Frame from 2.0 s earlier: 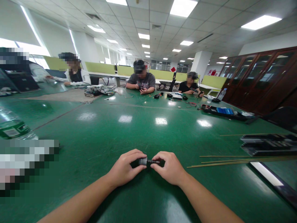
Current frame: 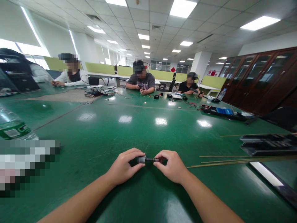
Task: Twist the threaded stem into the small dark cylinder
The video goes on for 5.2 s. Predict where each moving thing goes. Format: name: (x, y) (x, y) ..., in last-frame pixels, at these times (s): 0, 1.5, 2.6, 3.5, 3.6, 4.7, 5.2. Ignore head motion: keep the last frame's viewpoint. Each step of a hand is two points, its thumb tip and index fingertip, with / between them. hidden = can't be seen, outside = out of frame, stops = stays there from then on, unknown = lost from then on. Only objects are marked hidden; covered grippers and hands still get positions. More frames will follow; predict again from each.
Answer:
small dark cylinder with silver collar: (141, 160) (140, 159) (128, 143) outside outside outside hidden
threaded metal stem: hidden (159, 159) (160, 158) (149, 177) (149, 181) hidden hidden
left hand: (143, 164)/(146, 156) (142, 163)/(145, 155) (129, 145)/(129, 138) unknown

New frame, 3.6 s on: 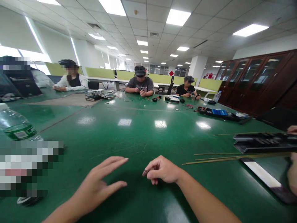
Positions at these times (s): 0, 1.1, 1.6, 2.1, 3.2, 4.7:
small dark cylinder with silver collar: (30, 199) (30, 199) hidden hidden (139, 163) (140, 164)
threaded metal stem: (145, 173) hidden hidden hidden (152, 163) (153, 164)
right hand: (147, 177)/(144, 175) (151, 175)/(145, 170) (151, 178)/(145, 171) (151, 173)/(146, 166) (148, 171)/(146, 161) (148, 169)/(147, 165)

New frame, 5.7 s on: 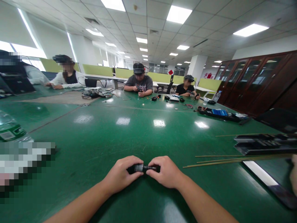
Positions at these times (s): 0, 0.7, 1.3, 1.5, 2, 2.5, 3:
small dark cylinder with silver collar: (138, 168) (138, 168) (138, 165) (137, 164) (136, 162) stops
threaded metal stem: (153, 168) (153, 168) (153, 166) (153, 164) (152, 162) stops
left hand: (141, 172)/(144, 164) (141, 171)/(144, 164) (140, 169)/(143, 161) (139, 167)/(142, 160) (138, 166)/(141, 158) (137, 165)/(140, 157) (137, 164)/(139, 157)
right hand: (149, 172)/(149, 170) (150, 171)/(149, 170) (150, 169)/(150, 168) (150, 168)/(150, 167) (149, 165)/(150, 166) (150, 164)/(150, 165) (151, 164)/(151, 164)

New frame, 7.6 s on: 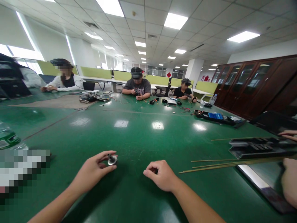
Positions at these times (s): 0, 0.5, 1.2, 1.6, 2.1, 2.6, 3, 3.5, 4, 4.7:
right hand: (145, 172)/(147, 176) (149, 172)/(148, 160) (146, 173)/(143, 169) stops

